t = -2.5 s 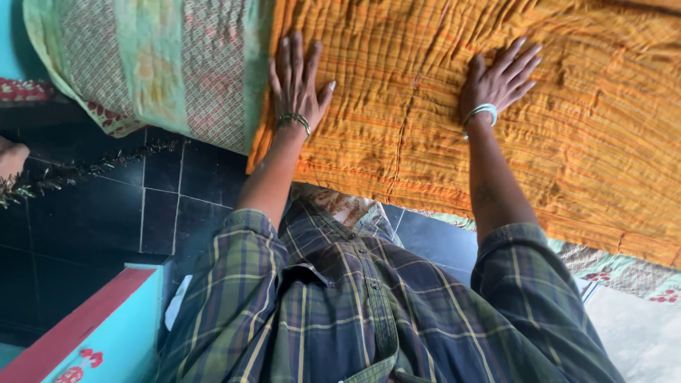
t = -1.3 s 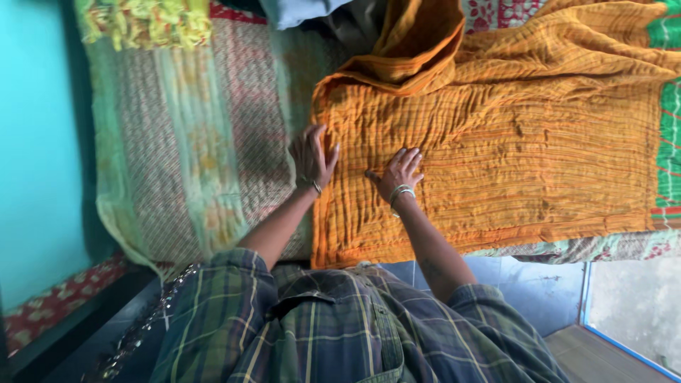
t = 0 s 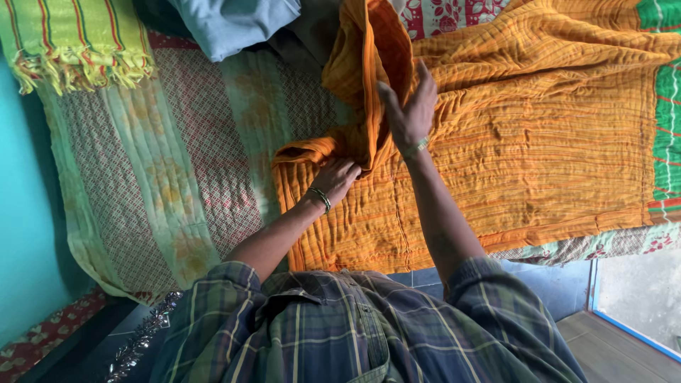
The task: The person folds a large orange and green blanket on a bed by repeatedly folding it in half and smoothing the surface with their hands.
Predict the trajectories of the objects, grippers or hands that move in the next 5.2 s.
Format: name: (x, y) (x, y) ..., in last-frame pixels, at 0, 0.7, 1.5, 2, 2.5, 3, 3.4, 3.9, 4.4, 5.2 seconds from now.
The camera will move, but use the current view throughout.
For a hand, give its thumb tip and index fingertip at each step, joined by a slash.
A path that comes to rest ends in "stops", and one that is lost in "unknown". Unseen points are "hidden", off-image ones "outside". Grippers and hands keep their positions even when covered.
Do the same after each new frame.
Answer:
orange and green blanket: (490, 149) (491, 143) (487, 144) (480, 136) (461, 84) (465, 116) (454, 152) (439, 196) (427, 211) (449, 243)
left hand: (349, 175)/(356, 171) (344, 189)/(354, 183) (343, 189)/(351, 186) (329, 124)/(328, 124) (237, 2)/(224, 5) (294, 96)/(271, 86) (311, 199)/(309, 191) (312, 246)/(307, 235) (318, 277)/(314, 265) (317, 296)/(318, 285)
right hand: (379, 85)/(422, 59) (489, 145)/(490, 140) (416, 119)/(451, 96) (574, 100)/(566, 76) outside (356, 180)/(373, 150) (359, 197)/(372, 169) (329, 253)/(346, 226) (369, 290)/(386, 275) (378, 268)/(363, 265)

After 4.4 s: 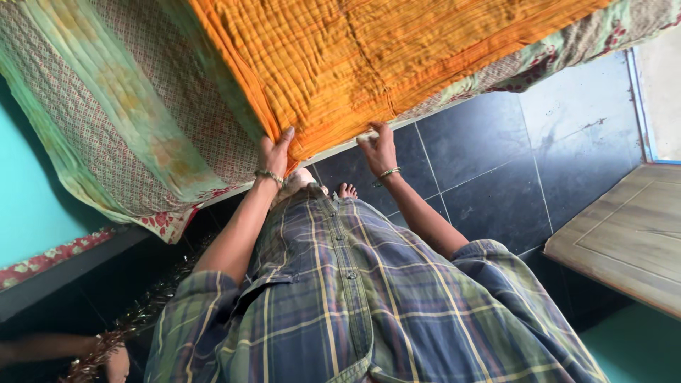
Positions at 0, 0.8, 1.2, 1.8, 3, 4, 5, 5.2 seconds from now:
orange and green blanket: (394, 43) (411, 43) (409, 25) (401, 32) (416, 16) outside outside outside
left hand: (292, 130)/(289, 128) (276, 113)/(276, 109) (281, 139)/(265, 138) (284, 129)/(283, 132) (269, 146)/(261, 158) outside (270, 132)/(254, 139) (272, 134)/(256, 144)
right hand: (357, 141)/(370, 121) (356, 111)/(343, 119) (348, 124)/(341, 125) (329, 121)/(326, 132) (377, 102)/(374, 109) outside (340, 84)/(340, 92) (332, 98)/(342, 113)

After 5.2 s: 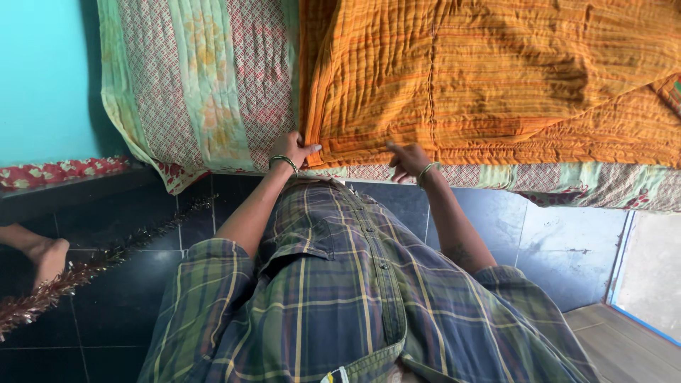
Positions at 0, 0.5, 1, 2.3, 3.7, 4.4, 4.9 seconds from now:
orange and green blanket: (484, 74) (498, 36) (503, 22) (475, 77) (468, 98) (521, 39) (539, 49)
left hand: (320, 147)/(301, 148) (315, 120)/(309, 123) outside (308, 76)/(314, 55) (368, 144)/(362, 116) (500, 151)/(499, 134) (519, 134)/(525, 116)
right hand: (389, 143)/(390, 159) (328, 167)/(313, 140) (327, 159)/(316, 142) (321, 176)/(313, 141) (498, 212)/(512, 203) (588, 170)/(586, 165) (617, 124)/(611, 121)

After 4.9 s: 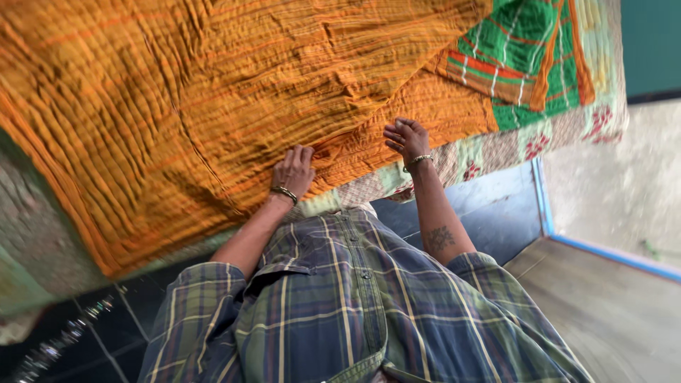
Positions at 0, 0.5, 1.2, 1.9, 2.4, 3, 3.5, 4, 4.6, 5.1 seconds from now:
orange and green blanket: (287, 85) (314, 95) (339, 105) (354, 91) (370, 83) (356, 67) (356, 67) (390, 71) (421, 76) (423, 73)
left hand: (313, 168)/(307, 151) (318, 152)/(306, 151) (314, 166)/(315, 159) (357, 161)/(333, 142) (380, 154)/(345, 126) (385, 155)/(341, 115) (388, 153)/(343, 112) (433, 117)/(418, 80) (494, 129)/(480, 81) (490, 129)/(482, 80)
right hand: (400, 124)/(398, 121) (450, 68)/(439, 73) (548, 65)/(534, 64) (524, 96)/(511, 99) (519, 81)/(531, 81) (429, 149)/(430, 115) (434, 141)/(435, 114) (541, 81)/(560, 71) (574, 84)/(582, 82) (577, 87)/(590, 85)

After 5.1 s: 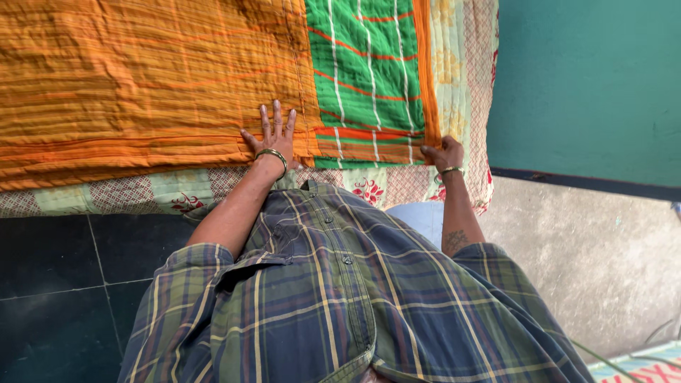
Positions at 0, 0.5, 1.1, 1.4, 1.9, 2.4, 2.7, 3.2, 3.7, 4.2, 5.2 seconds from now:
orange and green blanket: (208, 80) (200, 67) (203, 68) (206, 76) (211, 76) (212, 84) (213, 85) (210, 91) (210, 91) (210, 91) (210, 104)
left hand: (300, 165)/(292, 107) (316, 95)/(291, 53) (305, 85)/(251, 21) (305, 83)/(251, 17) (300, 84)/(250, 22) (299, 78)/(248, 18) (300, 77)/(249, 16) (300, 77)/(249, 12) (300, 86)/(254, 34) (277, 135)/(246, 100) (263, 151)/(259, 147)
right hand: (421, 145)/(435, 146) (436, 81)/(443, 81) outside outside outside outside outside (360, 18)/outside (350, 105)/(375, 73) (408, 133)/(447, 124) (428, 150)/(428, 141)

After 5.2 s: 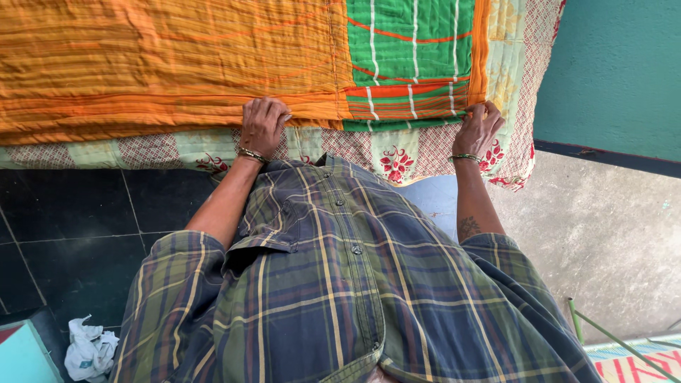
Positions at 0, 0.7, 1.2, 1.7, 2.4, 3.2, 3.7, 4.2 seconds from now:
orange and green blanket: (234, 59) (234, 51) (229, 39) (224, 23) outside outside outside outside
left hand: (289, 114)/(284, 110) (295, 129)/(293, 113) (287, 113)/(291, 105) (276, 96)/(279, 83) outside outside outside outside
right hand: (468, 120)/(470, 110) (462, 132)/(465, 119) (451, 129)/(453, 106) (482, 105)/(479, 90) outside outside outside outside

